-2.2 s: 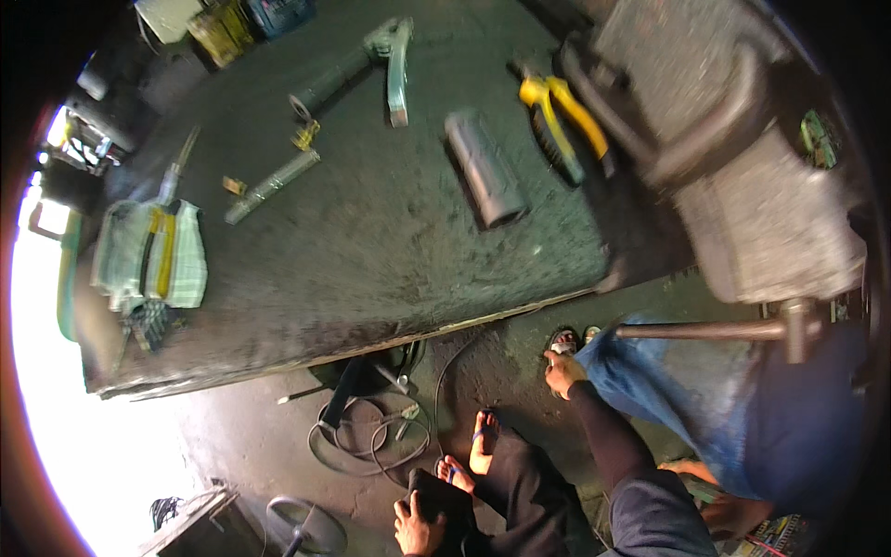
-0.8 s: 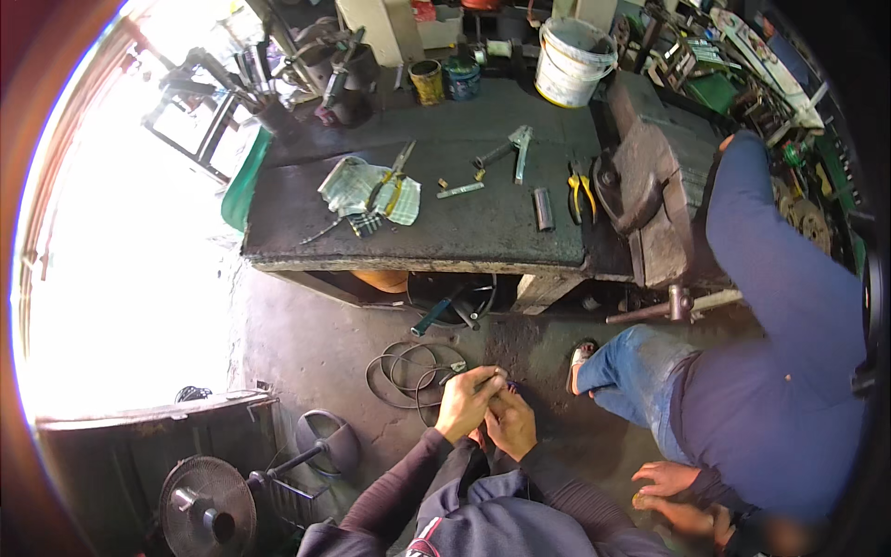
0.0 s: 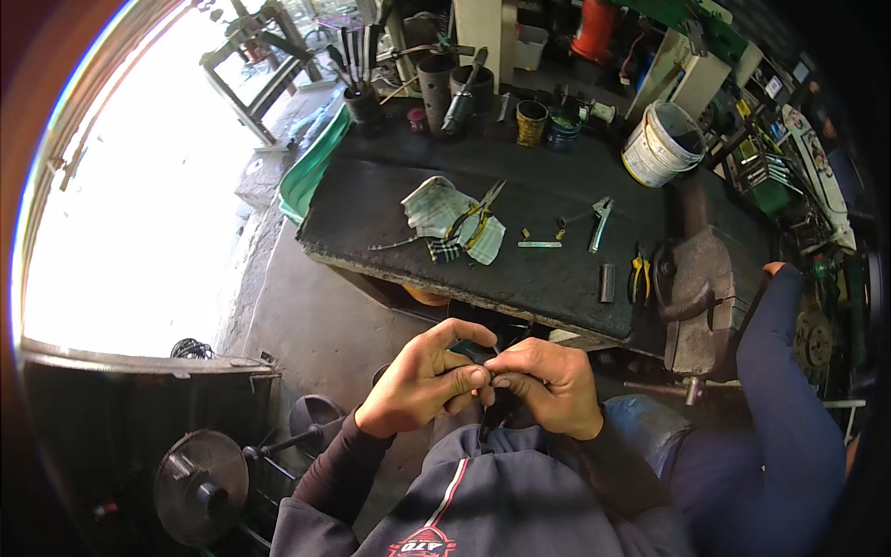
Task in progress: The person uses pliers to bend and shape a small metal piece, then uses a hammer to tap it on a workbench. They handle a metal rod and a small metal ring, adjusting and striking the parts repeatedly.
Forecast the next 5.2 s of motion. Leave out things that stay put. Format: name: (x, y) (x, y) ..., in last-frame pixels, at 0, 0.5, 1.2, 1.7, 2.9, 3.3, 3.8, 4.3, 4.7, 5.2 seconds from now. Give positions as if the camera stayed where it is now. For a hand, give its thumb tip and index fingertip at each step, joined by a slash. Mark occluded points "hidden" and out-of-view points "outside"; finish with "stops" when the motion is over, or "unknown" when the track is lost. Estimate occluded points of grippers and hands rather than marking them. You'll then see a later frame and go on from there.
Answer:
black electrical cable: (473, 354) (536, 318) (534, 277) (526, 236) (576, 248) (576, 255) (568, 268) (515, 250) (456, 218) (438, 205)
small brass ring terminal: (560, 234) (560, 234) (560, 234) hidden (584, 272) (583, 279) (570, 291) (521, 260) (466, 228) (457, 220)
yellow-handled needle-nose pliers: (480, 213) (480, 213) (480, 213) (480, 213) (480, 213) (480, 213) (480, 213) (480, 213) (489, 210) (503, 210)
left hand: (484, 371)/(489, 347) (531, 313)/(526, 330) (537, 276)/(536, 281) (524, 235)/(526, 240) (572, 249)/(572, 247) (569, 259)/(570, 257) (570, 277)/(569, 278) (515, 252)/(520, 252) (451, 224)/(458, 216) (435, 205)/(447, 204)
right hand: (497, 381)/(490, 362) (552, 331)/(551, 297) (574, 257)/(570, 248) (561, 238)/(557, 229) (588, 257)/(585, 233) (586, 262)/(585, 239) (580, 277)/(579, 259) (550, 268)/(553, 264) (441, 233)/(468, 228) (503, 214)/(507, 220)

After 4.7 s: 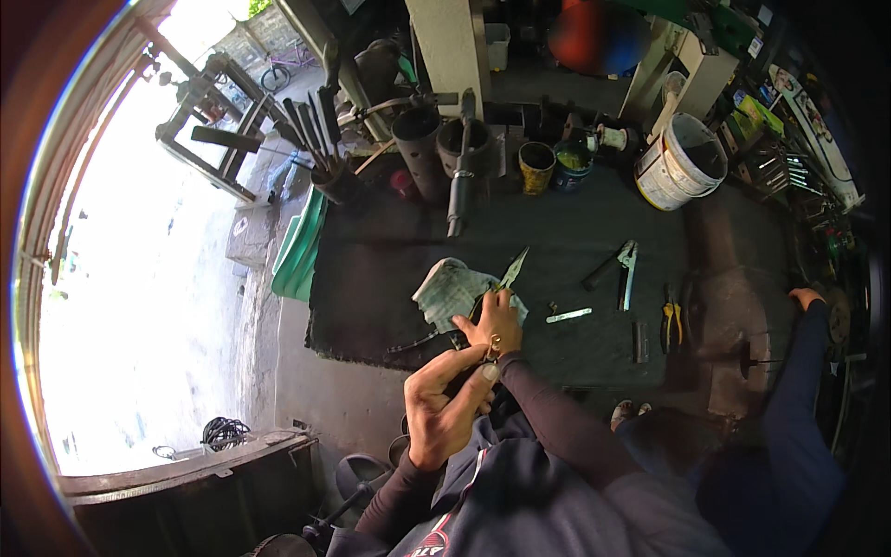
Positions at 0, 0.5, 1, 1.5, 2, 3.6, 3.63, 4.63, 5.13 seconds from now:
black electrical cable: (490, 358) (470, 359) (525, 337) (559, 361) (570, 366) (559, 353) (560, 353) (549, 331) (559, 337)
small brass ring terminal: (496, 343) (484, 343) (534, 325) (573, 352) (585, 361) (573, 344) (574, 343) (562, 322) (573, 330)
yellow-handled needle-nose pliers: (507, 281) (525, 290) (603, 371) (621, 365) (627, 377) (619, 379) (617, 381) (596, 371) (600, 376)
left hand: (486, 370)/(491, 352) (467, 364)/(478, 351) (526, 342)/(535, 333) (561, 370)/(567, 354) (572, 380)/(580, 363) (560, 364)/(560, 345) (561, 364)/(561, 345) (554, 336)/(554, 318) (563, 343)/(565, 325)
right hand: (460, 315)/(487, 304) (527, 297)/(531, 298) (589, 405)/(600, 393) (613, 400)/(635, 375) (632, 399)/(632, 360) (620, 400)/(627, 376) (617, 400)/(621, 376) (586, 404)/(604, 384) (599, 407)/(604, 374)

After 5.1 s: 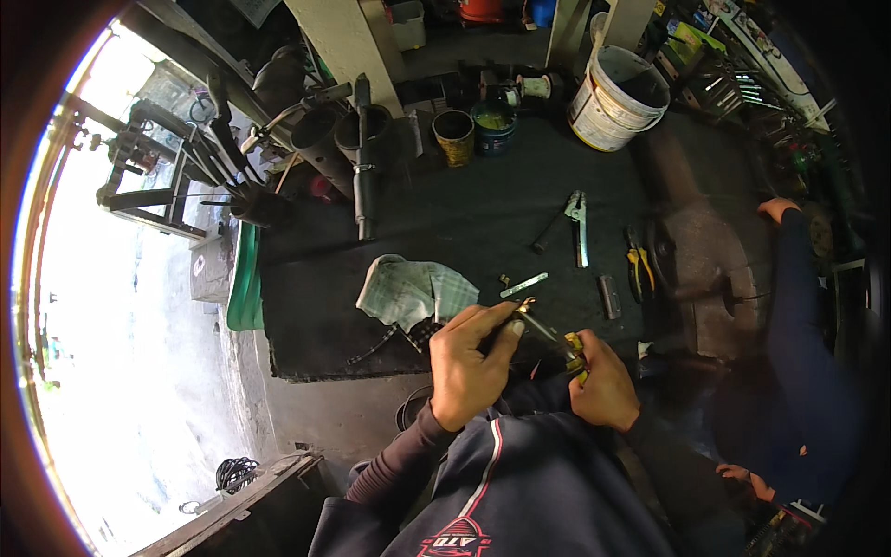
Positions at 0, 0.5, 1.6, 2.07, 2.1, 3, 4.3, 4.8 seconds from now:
black electrical cable: (508, 319) (494, 303) (537, 322) (547, 325) (547, 325) (500, 316) (534, 323) (524, 318)
small brass ring terminal: (525, 305) (508, 285) hidden hidden hidden hidden (555, 313) (545, 304)
yellow-handled needle-nose pliers: (567, 348) (551, 336) (559, 308) (569, 314) (569, 314) (517, 307) (582, 343) (585, 338)
left hand: (514, 324)/(512, 304) (507, 307)/(501, 295) (541, 332)/(542, 312) (548, 336)/(548, 316) (547, 336)/(548, 316) (514, 321)/(512, 309) (528, 337)/(529, 319) (523, 331)/(522, 308)
right hand: (575, 377)/(573, 342) (559, 363)/(563, 334) (554, 365)/(550, 318) (561, 369)/(550, 305) (560, 367)/(549, 305) (511, 361)/(511, 331) (582, 374)/(603, 351) (580, 372)/(602, 345)

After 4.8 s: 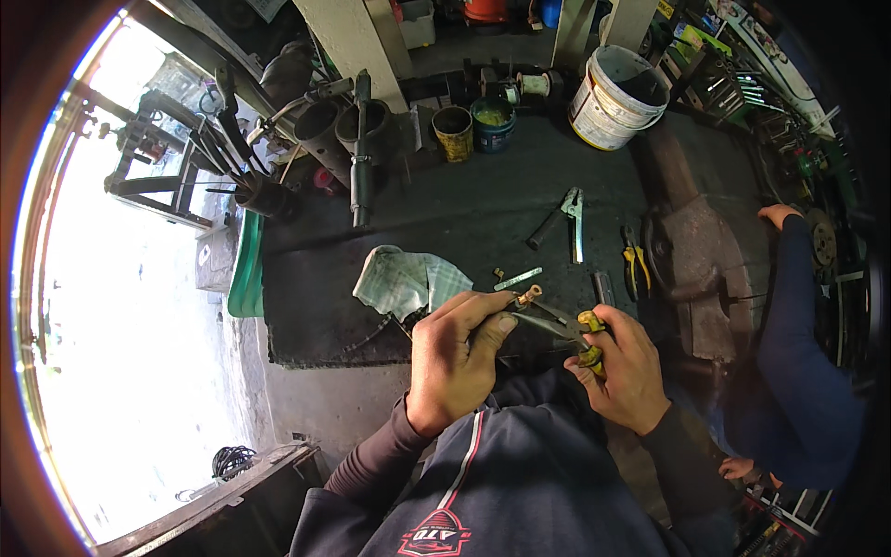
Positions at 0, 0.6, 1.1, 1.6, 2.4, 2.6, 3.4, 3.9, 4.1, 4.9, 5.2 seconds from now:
black electrical cable: (510, 306) (513, 305) (511, 299) (515, 298) (448, 315) (451, 338) (456, 444) (354, 412) (327, 439) (591, 395) (672, 315)
small brass ring terminal: (530, 294) (536, 293) (532, 287) (535, 287) (459, 301) (463, 326) (398, 491) (270, 500) (208, 494) (611, 378) (693, 308)
yellow-handled needle-nose pliers: (579, 336) (579, 340) (571, 349) (572, 344) (554, 317) (521, 286) (507, 278) stops
claw hammer with blue handle: hidden hidden hidden hidden hidden hidden (474, 367) (483, 366) (506, 382) (633, 444) (651, 431)
left hand: (507, 320)/(508, 297) (507, 316)/(511, 297) (514, 309)/(515, 284) (511, 308)/(514, 288) (457, 319)/(461, 305) (454, 342)/(461, 332) (400, 500)/(401, 495) (241, 489)/(235, 464) (230, 491)/(221, 467) (596, 410)/(597, 385) (675, 330)/(675, 309)
right hand: (567, 365)/(590, 339) (567, 368)/(582, 347) (559, 388)/(584, 357) (555, 372)/(575, 352) (547, 340)/(563, 333) (520, 312)/(534, 297) (464, 380)/(468, 378) (479, 364)/(480, 370) (500, 405)/(497, 410) (609, 480)/(613, 482) (629, 463)/(635, 457)

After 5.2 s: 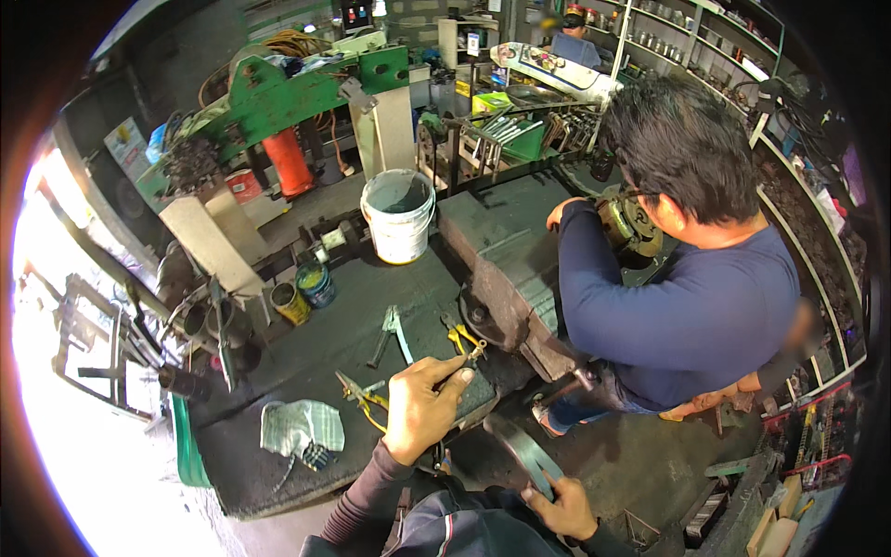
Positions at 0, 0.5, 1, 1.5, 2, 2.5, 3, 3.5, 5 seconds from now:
black electrical cable: (459, 366) (448, 296) (461, 322) (318, 405) (502, 323) (511, 309) stops
small brass ring terminal: (476, 351) (462, 283) (473, 303) (327, 390) (520, 312) (524, 303) (526, 303) (531, 298) hidden
claw hammer with blue handle: (530, 460) (511, 405) (536, 320) (463, 408) (565, 368) (563, 306) (558, 299) (571, 290) (566, 288)
left hand: (466, 376)/(462, 360) (454, 297)/(451, 286) (463, 323)/(460, 315) (326, 407)/(326, 402) (504, 327)/(501, 317) (512, 316)/(513, 306) (516, 314)/(515, 306) (517, 312)/(515, 306) (521, 308)/(516, 304)
right hand: (523, 495)/(532, 487) (489, 431)/(497, 417) (518, 364)/(520, 369) (458, 435)/(474, 433) (540, 395)/(554, 383) (557, 344)/(572, 305) (563, 341)/(568, 296) (570, 337)/(571, 292) (580, 323)/(583, 280)

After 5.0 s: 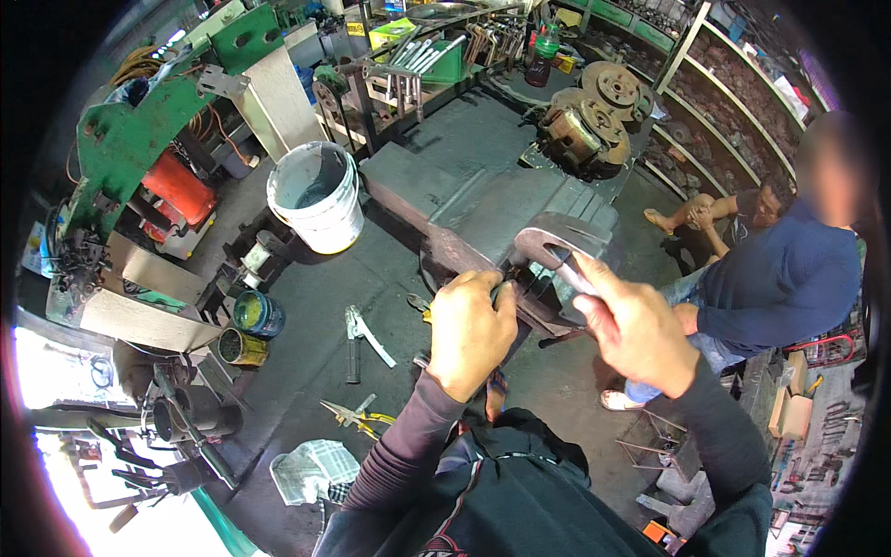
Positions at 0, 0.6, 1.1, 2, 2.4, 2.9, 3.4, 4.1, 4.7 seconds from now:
black electrical cable: (497, 285) (498, 282) (497, 286) (540, 304) (544, 301) (545, 301) (547, 303) (546, 302) (549, 313)
claw hammer with blue handle: (564, 253) (567, 255) (566, 260) (644, 309) (640, 306) (622, 308) (618, 306) (623, 300) (643, 245)
left hand: (507, 287)/(498, 280) (505, 287)/(496, 278) (507, 285)/(497, 277) (534, 317)/(525, 311) (541, 310)/(531, 309) (541, 311)/(534, 311) (540, 312)/(534, 310) (543, 309)/(535, 306) (549, 322)/(539, 318)
right hand: (591, 295)/(583, 240) (586, 303)/(583, 249) (587, 307)/(585, 258) (634, 364)/(640, 326) (637, 351)/(642, 317) (625, 354)/(631, 320) (630, 351)/(632, 318) (630, 346)/(634, 300) (659, 305)/(654, 251)

